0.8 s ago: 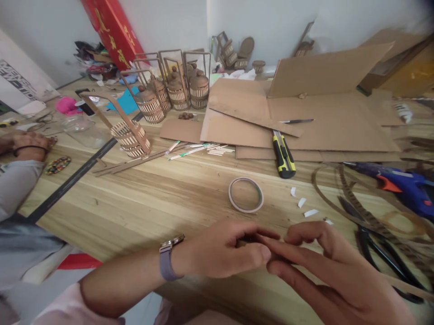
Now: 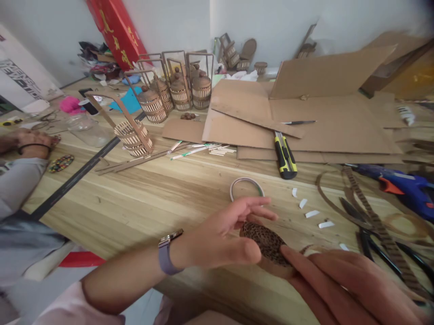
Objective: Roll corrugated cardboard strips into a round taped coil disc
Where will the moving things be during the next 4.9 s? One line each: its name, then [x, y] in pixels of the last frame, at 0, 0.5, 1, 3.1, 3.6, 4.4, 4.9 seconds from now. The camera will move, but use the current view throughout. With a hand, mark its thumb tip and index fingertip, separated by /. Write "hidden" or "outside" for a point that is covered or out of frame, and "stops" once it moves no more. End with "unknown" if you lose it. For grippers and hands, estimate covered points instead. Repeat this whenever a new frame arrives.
coiled corrugated cardboard disc: [266, 246] [262, 244] [264, 259] [257, 238] [264, 236] [259, 224] [260, 232]
long corrugated cardboard strip: hidden hidden [356, 248] [325, 177] [314, 180] [301, 192] [309, 203]
left hand: [274, 271]/[276, 205] [288, 296]/[274, 213] outside/[287, 218] [293, 295]/[269, 204] [287, 288]/[272, 208] [282, 268]/[269, 204] [282, 277]/[273, 208]

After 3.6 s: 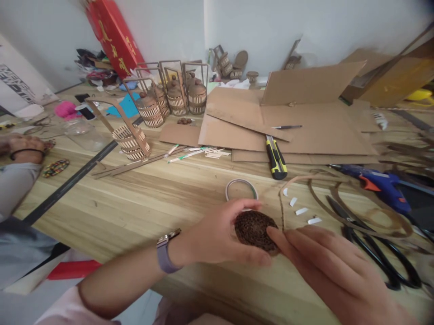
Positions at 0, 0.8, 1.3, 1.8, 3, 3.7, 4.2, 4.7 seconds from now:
coiled corrugated cardboard disc: [256, 231] [253, 220] [253, 228] [237, 200] [246, 234] [246, 232] [250, 235] [256, 247]
long corrugated cardboard strip: [298, 178] [289, 189] [295, 198] [245, 168] [279, 281] [303, 284] [315, 284] [309, 296]
white double-sided tape roll: [241, 194] [241, 194] [241, 194] [241, 194] [243, 189] [243, 190] [243, 193] [247, 202]
left hand: [277, 276]/[264, 206] [273, 259]/[261, 202] [273, 268]/[265, 206] [250, 215]/[251, 187] [253, 267]/[266, 218] [251, 258]/[263, 217] [251, 259]/[263, 220] [260, 276]/[272, 234]
right hand: [305, 254]/[271, 242] [274, 231]/[274, 227] [265, 235]/[263, 231] [247, 212]/[243, 205] [309, 218]/[311, 185] [285, 211]/[276, 200] [281, 208]/[275, 202] [280, 209]/[277, 216]

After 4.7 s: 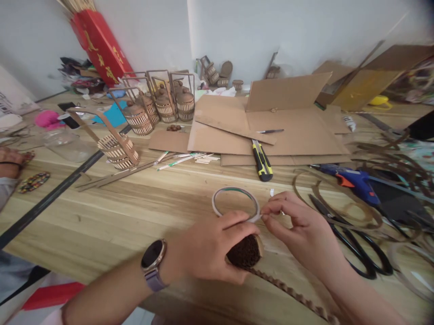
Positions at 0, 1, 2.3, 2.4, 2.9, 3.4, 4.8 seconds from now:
coiled corrugated cardboard disc: [245, 250] [241, 225] [244, 226] [244, 227] [244, 222] [246, 231] [240, 218]
long corrugated cardboard strip: [295, 294] [313, 281] [321, 289] [324, 292] [323, 284] [321, 290] [315, 286]
white double-sided tape roll: [235, 206] [261, 195] stops
small white piece of tape backing: hidden [284, 200] [257, 220] [257, 220] [258, 216] [259, 222] [250, 213]
left hand: [250, 280]/[259, 236] [256, 256]/[255, 210] [264, 257]/[258, 208] [265, 257]/[259, 208] [263, 255]/[252, 187] [260, 255]/[262, 199] [249, 233]/[252, 203]
right hand: [265, 210]/[263, 218] [281, 203]/[279, 199] [257, 229]/[255, 214] [257, 229]/[255, 213] [255, 223]/[252, 211] [254, 221]/[239, 199] [258, 222]/[253, 222]

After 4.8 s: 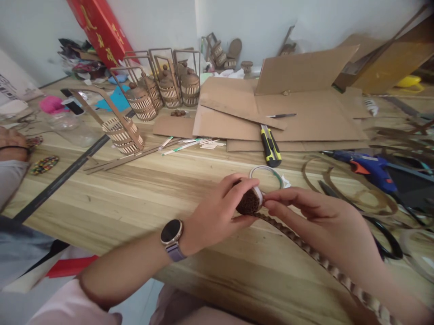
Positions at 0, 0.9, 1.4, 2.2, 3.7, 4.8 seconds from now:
coiled corrugated cardboard disc: [248, 200] [245, 199] [244, 200] [244, 200] [245, 201] [249, 210]
long corrugated cardboard strip: [325, 264] [312, 273] [308, 271] [308, 285] [306, 290] [328, 272]
small white piece of tape backing: [258, 195] [257, 196] [257, 197] [256, 196] [257, 196] [314, 183]
left hand: [256, 215]/[261, 184] [250, 212]/[260, 186] [247, 213]/[261, 188] [249, 214]/[261, 189] [249, 215]/[257, 187] [252, 228]/[255, 194]
right hand: [268, 203]/[261, 204] [262, 204]/[257, 206] [262, 204]/[257, 205] [263, 206]/[256, 209] [264, 203]/[262, 211] [328, 181]/[324, 181]

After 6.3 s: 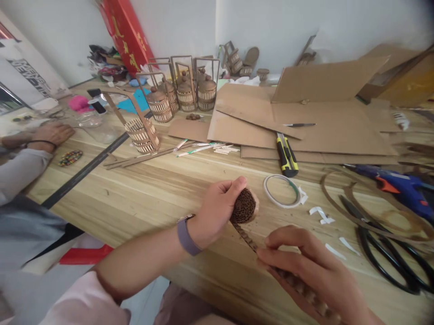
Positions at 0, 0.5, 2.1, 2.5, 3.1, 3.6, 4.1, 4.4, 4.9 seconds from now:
coiled corrugated cardboard disc: [243, 205] [246, 205] [261, 212] [251, 199] [263, 205] [260, 203] [273, 211] [271, 209] [263, 208]
long corrugated cardboard strip: [295, 283] [302, 277] [296, 255] [286, 251] [341, 211] [342, 216] [352, 215] [352, 215] [350, 218]
left hand: [248, 171]/[249, 208] [247, 172]/[250, 209] [285, 236]/[274, 201] [272, 205]/[258, 186] [280, 213]/[262, 191] [273, 210]/[263, 199] [278, 211]/[275, 212] [283, 214]/[278, 199] [274, 217]/[276, 211]
right hand: [269, 252]/[261, 259] [277, 254]/[266, 257] [317, 278]/[292, 265] unknown

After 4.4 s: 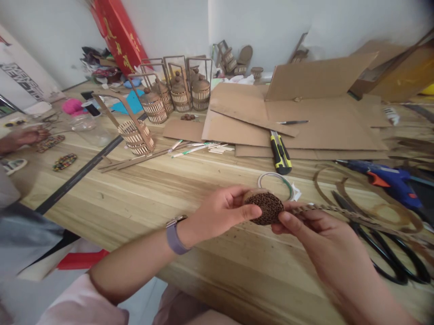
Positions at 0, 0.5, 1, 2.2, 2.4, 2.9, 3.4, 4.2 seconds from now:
coiled corrugated cardboard disc: [263, 207] [255, 207] [255, 218] [258, 226] [267, 218] [266, 220] [272, 235] [269, 226]
long corrugated cardboard strip: [339, 210] [338, 214] [339, 219] [336, 245] [348, 224] [347, 225] [351, 255] [339, 227]
left hand: [273, 211]/[270, 197] [265, 215]/[268, 208] [263, 228]/[253, 229] [256, 233]/[267, 225] [279, 228]/[280, 210] [275, 225]/[267, 217] [262, 236]/[264, 231] [275, 230]/[269, 223]
right hand: [275, 212]/[272, 217] [272, 213]/[269, 208] [275, 225]/[269, 224] [276, 232]/[262, 230] [282, 227]/[271, 232] [294, 226]/[279, 223] [290, 237]/[266, 235] [282, 231]/[279, 243]

